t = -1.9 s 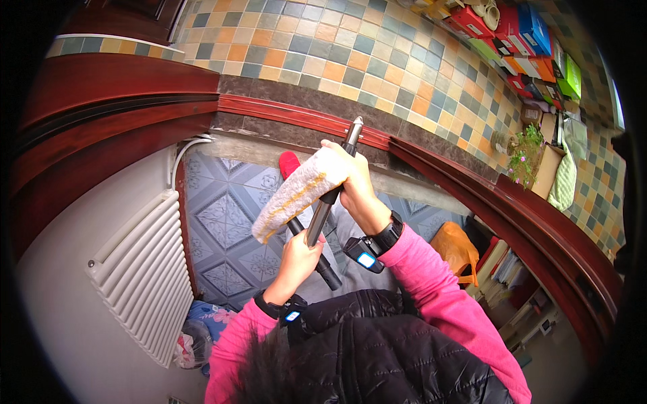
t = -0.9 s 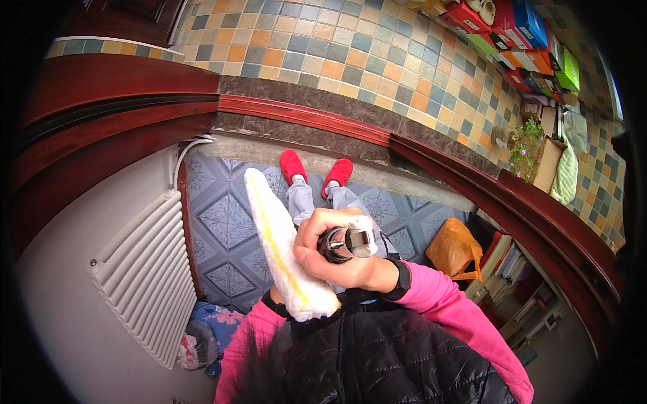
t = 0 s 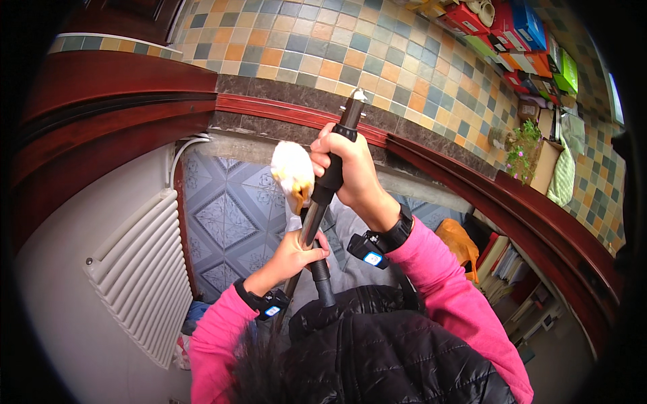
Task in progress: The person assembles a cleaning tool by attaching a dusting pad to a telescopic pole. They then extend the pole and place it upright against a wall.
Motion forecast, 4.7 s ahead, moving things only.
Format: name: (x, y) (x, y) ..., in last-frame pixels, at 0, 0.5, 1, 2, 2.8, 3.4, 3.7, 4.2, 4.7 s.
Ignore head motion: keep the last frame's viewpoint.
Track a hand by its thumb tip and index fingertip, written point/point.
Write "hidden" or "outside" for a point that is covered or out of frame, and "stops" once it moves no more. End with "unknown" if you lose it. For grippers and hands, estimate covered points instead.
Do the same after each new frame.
metal telescopic pole with black collar: (314, 217) (318, 212) (322, 219) (319, 198) (323, 214) (329, 212) (323, 225) (304, 215) (327, 207)
white and yellow dusting pad head with black handle: (293, 174) (308, 161) (312, 180) (293, 163) (277, 205) (289, 222) (280, 219) (263, 186) (325, 143)
left hand: (327, 254)/(325, 248) (332, 241)/(332, 235) (338, 244)/(329, 240) (331, 247)/(315, 242) (318, 258)/(307, 257) (317, 257)/(313, 253) (319, 261)/(314, 258) (322, 256)/(315, 251) (332, 244)/(326, 233)
right hand: (321, 141)/(323, 145) (333, 111)/(332, 116) (345, 106)/(349, 114) (325, 136)/(331, 153) (371, 167)/(330, 108) (352, 151)/(357, 156) (351, 159)/(337, 143) (320, 177)/(305, 187) (322, 185)/(314, 194)

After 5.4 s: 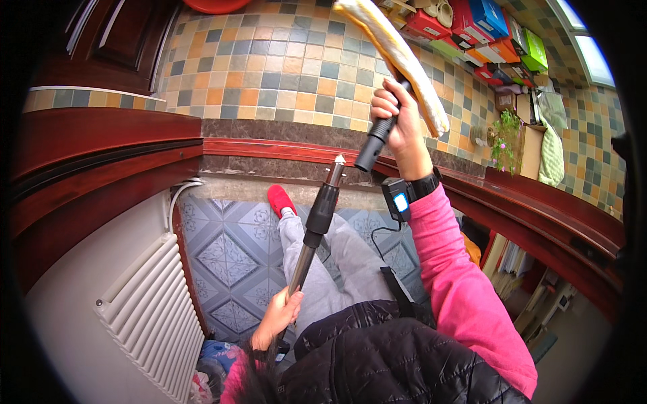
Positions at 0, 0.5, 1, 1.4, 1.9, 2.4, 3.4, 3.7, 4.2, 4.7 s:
metal telescopic pole with black collar: (303, 265) (314, 280) (324, 289) (331, 274) (338, 274) (337, 283) (332, 270) (335, 268) (344, 270) (333, 260)
white and yellow dusting pad head with black handle: (400, 59) (384, 53) (351, 81) (363, 84) (380, 92) (396, 110) (381, 123) (380, 115) (386, 119) (374, 115)
left hand: (300, 294)/(302, 297) (305, 306)/(306, 317) (324, 307)/(338, 292) (350, 280)/(337, 254) (352, 280)/(346, 246) (350, 288)/(350, 253) (349, 266)/(341, 251) (351, 263)/(340, 249) (354, 266)/(347, 253) (344, 250)/(345, 242)
right hand: (390, 80)/(394, 92) (378, 79)/(375, 84) (351, 112)/(356, 122) (360, 123)/(364, 132) (377, 131)/(378, 137) (389, 152)/(387, 154) (366, 159)/(367, 161) (369, 162)/(370, 164) (381, 166)/(378, 163) (353, 146)/(355, 149)

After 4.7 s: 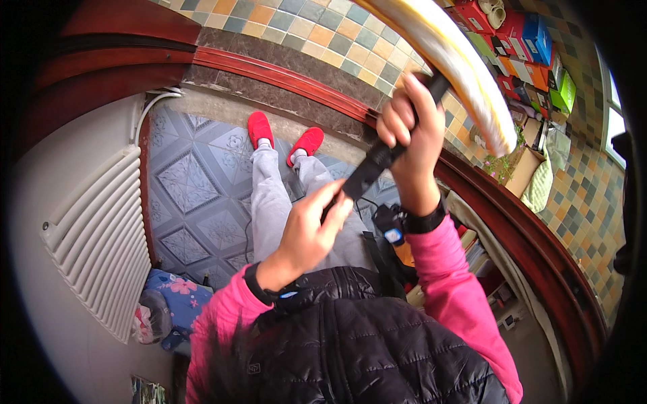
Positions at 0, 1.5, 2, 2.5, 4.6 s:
metal telescopic pole with black collar: (331, 209) (297, 230) (294, 236) (300, 228) (295, 235)
white and yellow dusting pad head with black handle: (450, 56) outside outside outside outside
left hand: (349, 200)/(350, 191) (307, 245)/(297, 253) (313, 258)/(297, 260) (308, 277)/(315, 265) (302, 266)/(291, 263)
right hand: (411, 78)/(410, 83) outside/(378, 12) outside/(366, 3) (387, 10)/(379, 22) (373, 14)/(376, 31)

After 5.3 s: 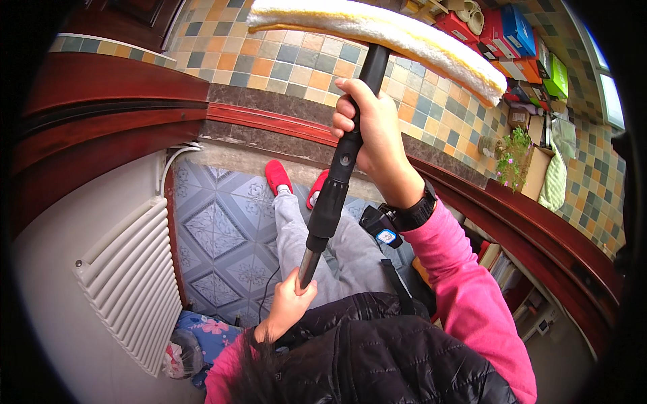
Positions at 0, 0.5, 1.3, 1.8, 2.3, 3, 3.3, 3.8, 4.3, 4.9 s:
metal telescopic pole with black collar: (309, 265) (315, 276) (312, 267) (311, 290) (311, 283) (310, 286) (312, 285) (313, 273) (310, 292) (322, 247)
white and yellow dusting pad head with black handle: (384, 30) (393, 36) (402, 38) (356, 48) (362, 71) (338, 75) (338, 74) (322, 57) (399, 69) (386, 51)
left hand: (316, 282)/(305, 286) (326, 306)/(315, 305) (314, 283)/(302, 286) (310, 254)/(325, 235) (336, 208)/(341, 220) (333, 215)/(342, 220) (335, 217)/(343, 223) (341, 212)/(334, 215) (343, 269)/(353, 234) (346, 250)/(334, 222)
right hand: (343, 79)/(351, 92) (362, 72)/(358, 88) (365, 72)/(369, 90) (333, 92)/(338, 115) (333, 111)/(335, 134) (333, 106)/(330, 126) (336, 102)/(337, 127) (343, 123)/(324, 127) (397, 109)/(350, 123) (395, 115)/(338, 122)

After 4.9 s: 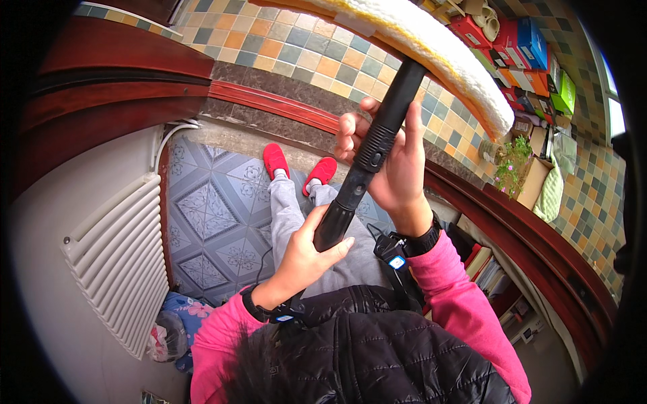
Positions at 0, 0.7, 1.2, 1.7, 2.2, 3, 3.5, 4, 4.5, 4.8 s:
metal telescopic pole with black collar: (328, 234) (312, 265) (306, 264) (312, 262) (328, 209) (328, 208) (330, 209) stops
white and yellow dusting pad head with black handle: (420, 40) (409, 21) (389, 13) (463, 44) (408, 54) (397, 62) (398, 67) stops
left hand: (352, 240)/(341, 210) (327, 226)/(348, 226) (299, 207)/(341, 232) (333, 208)/(345, 202) (352, 197)/(347, 193) (346, 200)/(334, 193) (349, 203)/(338, 197) (350, 206)/(339, 197) (353, 205)/(340, 197) (350, 209)/(335, 200)
right hand: (420, 105)/(362, 104) (402, 140)/(346, 107) (355, 157)/(342, 124) (386, 130)/(346, 126) (398, 106)/(363, 87) (359, 161)/(349, 128) (360, 171)/(354, 130) (364, 172)/(359, 127) (365, 173)/(361, 129) (368, 181)/(363, 130)

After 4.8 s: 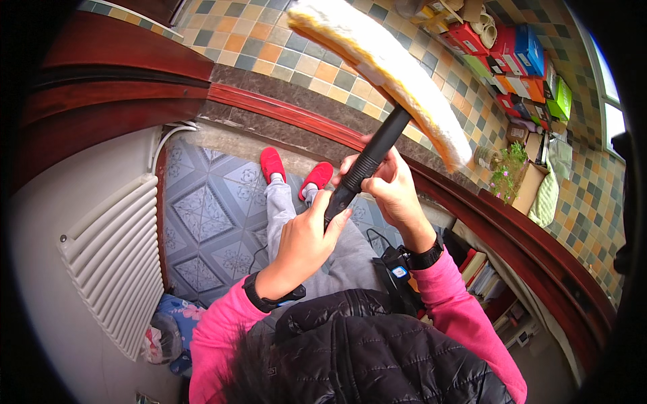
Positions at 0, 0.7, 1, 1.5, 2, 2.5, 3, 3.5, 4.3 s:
metal telescopic pole with black collar: (332, 214) (326, 215) (322, 218) (329, 230) (304, 271) (299, 280) (304, 232) (309, 233) (301, 222)
white and yellow dusting pad head with black handle: (396, 77) (382, 77) (381, 79) (391, 92) (384, 103) (450, 69) (390, 125) (344, 148) (336, 151)
left hand: (347, 213)/(333, 204) (343, 211)/(329, 206) (340, 215)/(329, 206) (343, 225)/(336, 219) (336, 222)/(338, 217) (327, 234)/(328, 233) (320, 232)/(315, 226) (327, 244)/(314, 220) (317, 230)/(311, 212)
right hand: (365, 186)/(361, 136) (356, 179)/(352, 132) (352, 187)/(351, 131) (366, 136)/(369, 145) (362, 118)/(357, 135) (434, 78)/(426, 92) (377, 155)/(383, 157) (359, 208)/(348, 182) (333, 219)/(315, 188)

